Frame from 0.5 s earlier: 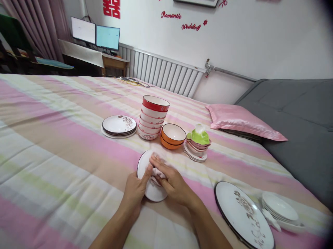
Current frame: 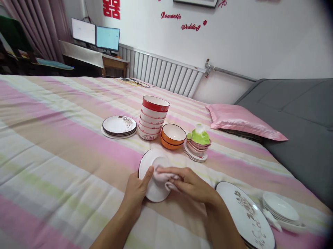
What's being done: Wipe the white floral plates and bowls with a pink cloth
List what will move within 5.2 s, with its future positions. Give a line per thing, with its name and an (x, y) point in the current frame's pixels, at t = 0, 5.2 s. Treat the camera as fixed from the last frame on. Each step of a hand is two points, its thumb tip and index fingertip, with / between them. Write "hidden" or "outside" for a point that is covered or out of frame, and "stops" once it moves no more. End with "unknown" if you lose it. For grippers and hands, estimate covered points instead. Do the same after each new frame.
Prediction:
small white floral plate: (155, 176) (151, 215)
pink cloth: (165, 177) (141, 195)
left hand: (154, 165)/(156, 172) (139, 196)/(140, 181)

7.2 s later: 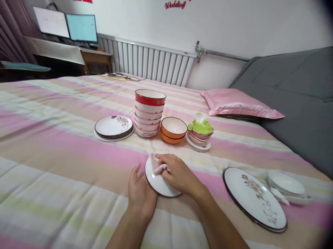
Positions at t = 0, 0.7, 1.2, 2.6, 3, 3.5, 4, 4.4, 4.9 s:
pink cloth: (158, 165) (158, 165) hidden hidden hidden (188, 207) (159, 167) (139, 172) (168, 149)
left hand: (143, 162)/(160, 160) (147, 164)/(158, 158) (146, 165)/(156, 157) (147, 164)/(157, 159) (146, 163)/(156, 158) (146, 164)/(156, 159) (146, 165)/(155, 157) (140, 168)/(151, 161) (166, 170)/(167, 160)
right hand: (167, 171)/(157, 168) (163, 172)/(156, 155) (157, 163)/(153, 155) (167, 157)/(163, 150) (171, 156)/(169, 152) (179, 172)/(177, 176) (162, 175)/(157, 163) (142, 181)/(132, 171) (156, 163)/(149, 154)

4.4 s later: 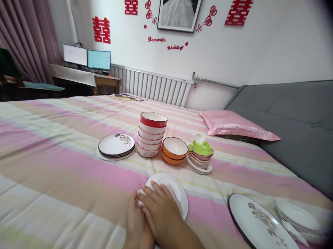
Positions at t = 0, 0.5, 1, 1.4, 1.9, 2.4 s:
small white floral plate: (168, 199) (168, 198) (182, 197) (188, 193) (182, 202) (183, 211)
pink cloth: (142, 196) (172, 171) (189, 190) (200, 161) (208, 176) (195, 195)
left hand: (142, 191)/(154, 184) (170, 195)/(170, 183) (187, 211)/(194, 218) (183, 218)/(198, 205) (180, 227)/(195, 214) (176, 214)/(182, 215)
right hand: (144, 207)/(135, 195) (160, 187)/(153, 176) (185, 166)/(179, 159) (202, 159)/(189, 162) (204, 164)/(204, 159) (165, 192)/(168, 177)

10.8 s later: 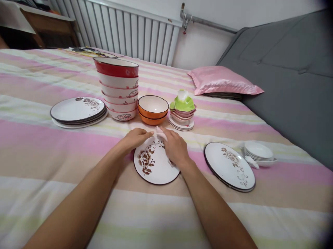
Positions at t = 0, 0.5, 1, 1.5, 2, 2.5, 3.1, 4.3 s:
small white floral plate: (157, 158) (157, 161) (157, 148) (157, 149) stops
pink cloth: (162, 136) (182, 133) (175, 142) (179, 150) (177, 158) (173, 157) (157, 149) (170, 163)
left hand: (156, 133)/(151, 140) (157, 138)/(154, 141) (150, 127)/(150, 131) (149, 128)/(149, 134) (149, 126)/(148, 135) (149, 123)/(151, 134) (142, 118)/(153, 133) (145, 121)/(151, 136)
right hand: (164, 138)/(160, 127) (182, 124)/(178, 116) (173, 128)/(168, 119) (179, 135)/(169, 130) (170, 137)/(167, 135) (167, 134)/(164, 132) (146, 154)/(141, 155) (170, 139)/(169, 137)

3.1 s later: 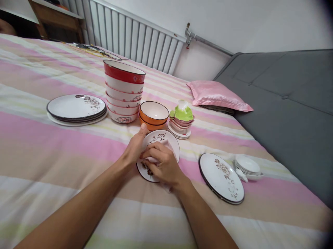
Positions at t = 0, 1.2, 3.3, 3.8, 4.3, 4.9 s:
pink cloth: (158, 156) (167, 171) (160, 164) (155, 168) (174, 179) (167, 164)
right hand: (145, 160)/(141, 160) (170, 147)/(168, 144) (156, 146)/(153, 138) (154, 170)/(139, 171) (173, 170)/(165, 171) (170, 143)/(169, 137)

